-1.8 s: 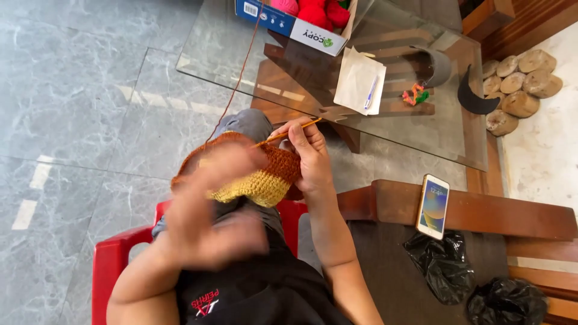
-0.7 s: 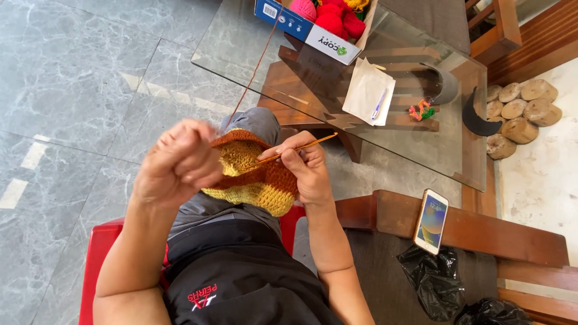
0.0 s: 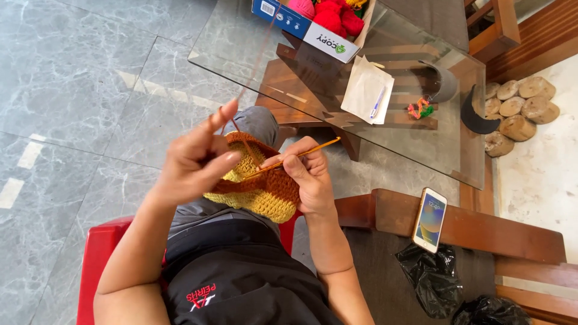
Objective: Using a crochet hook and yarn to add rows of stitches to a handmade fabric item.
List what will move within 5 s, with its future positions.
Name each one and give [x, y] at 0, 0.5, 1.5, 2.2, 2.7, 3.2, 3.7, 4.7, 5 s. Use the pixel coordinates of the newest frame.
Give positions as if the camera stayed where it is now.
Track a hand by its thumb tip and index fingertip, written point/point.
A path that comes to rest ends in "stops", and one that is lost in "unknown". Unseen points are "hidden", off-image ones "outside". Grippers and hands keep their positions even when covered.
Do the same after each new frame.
orange metal crochet hook: [294, 158] [301, 160] [297, 156] [297, 159] [305, 164] [311, 180] [313, 176] [299, 161] [292, 152]
rust and yellow crocheted piece with its working yarn: [253, 179] [260, 188] [249, 192] [245, 196] [242, 197] [244, 197] [246, 196] [250, 191] [253, 189]
left hand: [237, 156]/[231, 104] [250, 198]/[253, 124] [264, 185]/[257, 132] [257, 190]/[254, 131] [249, 194]/[254, 138] [256, 194]/[258, 137] [254, 188]/[257, 139] [261, 168]/[251, 127] [266, 176]/[265, 142]
right hand: [288, 157]/[286, 158] [293, 158]/[291, 156] [294, 154]/[288, 154] [293, 155]/[288, 157] [303, 163]/[297, 162] [298, 176]/[295, 174] [308, 177]/[301, 174] [292, 159]/[290, 159] [287, 150]/[286, 151]

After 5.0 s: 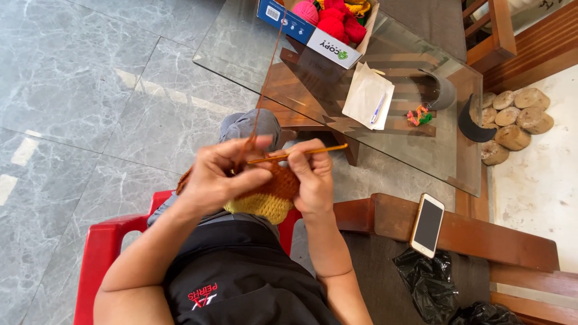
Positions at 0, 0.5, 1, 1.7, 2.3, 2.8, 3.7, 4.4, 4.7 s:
orange metal crochet hook: [298, 154] [290, 158] [295, 186] [309, 162] [274, 185] [312, 182] [299, 170] [304, 192] [309, 177]
left hand: [272, 178]/[272, 144] [232, 190]/[212, 195] [270, 184]/[247, 114] [256, 185]/[254, 135] [260, 180]/[249, 131] [253, 177]/[247, 144] [232, 207]/[253, 134] [251, 184]/[246, 129] [251, 183]/[250, 141]
right hand: [293, 152]/[291, 154] [301, 149]/[297, 153] [282, 179]/[285, 174] [310, 159]/[305, 160] [260, 182]/[264, 183] [313, 182]/[308, 182] [298, 168]/[294, 169] [296, 189]/[290, 188] [313, 176]/[306, 175]

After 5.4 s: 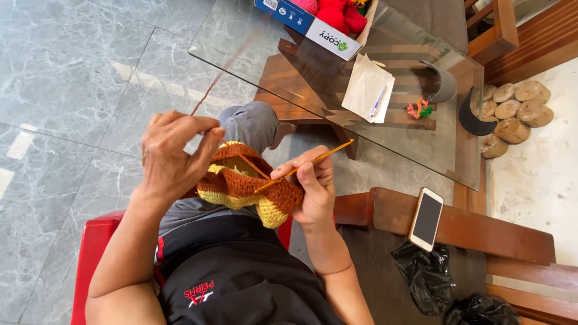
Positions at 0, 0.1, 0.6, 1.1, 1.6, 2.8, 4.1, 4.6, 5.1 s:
orange metal crochet hook: [304, 165] [302, 161] [288, 172] [283, 174] [304, 182] [296, 164] [273, 174] [301, 196] [302, 169]
rust and yellow crocheted piece with its working yarn: [247, 183] [246, 184] [252, 186] [250, 182] [246, 192] [254, 182] [246, 181] [252, 193] [255, 193]
left hand: [219, 127]/[221, 127] [214, 153]/[222, 172] [262, 162]/[207, 95] [250, 174]/[229, 103] [240, 175]/[238, 117] [254, 174]/[243, 115] [246, 159]/[238, 130] [248, 177]/[238, 155] [256, 169]/[244, 147]
right hand: [306, 164]/[299, 166] [304, 159]/[298, 161] [280, 172]/[277, 172] [278, 174]/[280, 169] [295, 179]/[274, 170] [283, 158]/[277, 153] [267, 179]/[262, 173] [296, 192]/[268, 179] [301, 168]/[295, 169]

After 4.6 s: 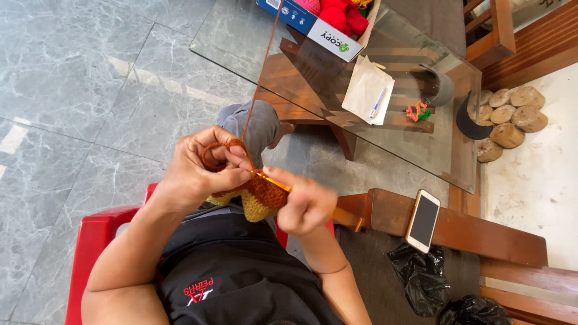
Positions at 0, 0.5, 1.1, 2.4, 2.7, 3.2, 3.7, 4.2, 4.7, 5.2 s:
orange metal crochet hook: [305, 196] [307, 169] [293, 166] [282, 179] [289, 181] [305, 197] [306, 174] [308, 168] [306, 153] [288, 169]
rust and yellow crocheted piece with its working yarn: [256, 191] [258, 191] [262, 185] [253, 188] [257, 188] [253, 196] [249, 198] [250, 199] [255, 187] [244, 189]
left hand: [251, 176]/[241, 153] [259, 167]/[248, 145] [259, 166]/[216, 93] [265, 172]/[234, 110] [261, 172]/[247, 107] [249, 177]/[240, 107] [248, 168]/[246, 115] [245, 175]/[253, 119] [248, 161]/[247, 132] [177, 188]/[178, 100]
right hand: [300, 191]/[272, 178] [306, 167]/[299, 168] [288, 170]/[290, 163] [278, 178]/[275, 171] [285, 180]/[286, 179] [299, 196]/[300, 186] [307, 176]/[305, 171] [314, 170]/[306, 168] [311, 147]/[306, 150] [288, 167]/[285, 171]

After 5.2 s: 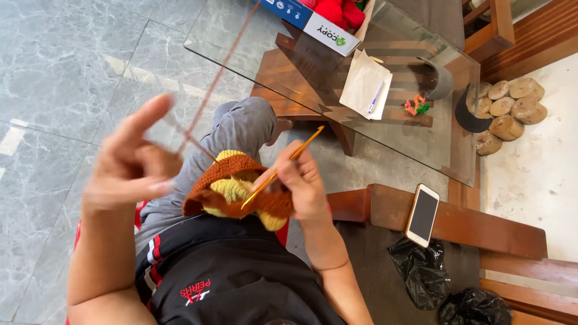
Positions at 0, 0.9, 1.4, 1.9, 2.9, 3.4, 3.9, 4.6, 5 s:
orange metal crochet hook: [283, 167] [294, 151] [277, 167] [302, 160] [289, 185] [291, 187] [297, 180] [301, 157] [309, 171]
rust and yellow crocheted piece with its working yarn: [238, 188] [255, 187] [250, 184] [250, 189] [245, 191] [246, 189] [253, 191] stops
left hand: [169, 189]/[167, 100] [248, 206]/[237, 109] [254, 182]/[244, 115] [246, 175]/[244, 133] [243, 179]/[230, 112] [223, 147]/[160, 95] [249, 200]/[220, 113] [244, 182]/[235, 114] [245, 177]/[230, 115]
right hand: [282, 164]/[279, 169] [299, 148]/[294, 152] [278, 170]/[275, 171] [306, 159]/[301, 159] [281, 184]/[287, 182] [287, 187]/[295, 184] [293, 182]/[299, 176] [308, 156]/[298, 158] [302, 173]/[301, 172]

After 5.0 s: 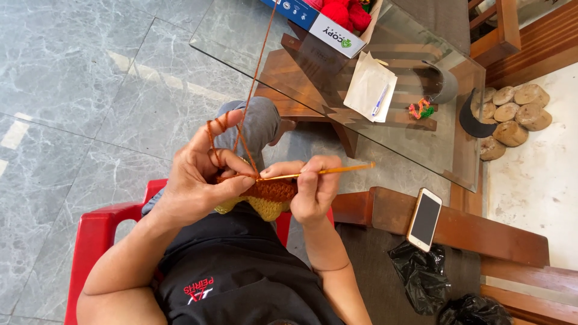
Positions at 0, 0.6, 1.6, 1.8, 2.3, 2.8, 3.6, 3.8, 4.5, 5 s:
orange metal crochet hook: [315, 172] [267, 179] [313, 181] [313, 176] [281, 180] [278, 179] [304, 168] [312, 166] [280, 173] [292, 189]
rust and yellow crocheted piece with its working yarn: [256, 192] [243, 188] [251, 187] [250, 187] [247, 183] [247, 187] [256, 190] [254, 190] [249, 187] [252, 192]
left hand: [252, 177]/[239, 114] [250, 173]/[239, 115] [239, 157]/[237, 158] [239, 183]/[223, 160] [270, 179]/[234, 108] [255, 178]/[241, 112] [264, 188]/[260, 131] [236, 146]/[239, 137] [265, 174]/[218, 116] [250, 185]/[241, 109]
right hand: [309, 174]/[307, 173] [260, 176]/[266, 176] [317, 182]/[317, 180] [317, 175]/[316, 175] [275, 184]/[281, 181] [284, 183]/[274, 182] [307, 168]/[301, 165] [320, 162]/[314, 165] [277, 176]/[279, 171] [289, 187]/[287, 184]

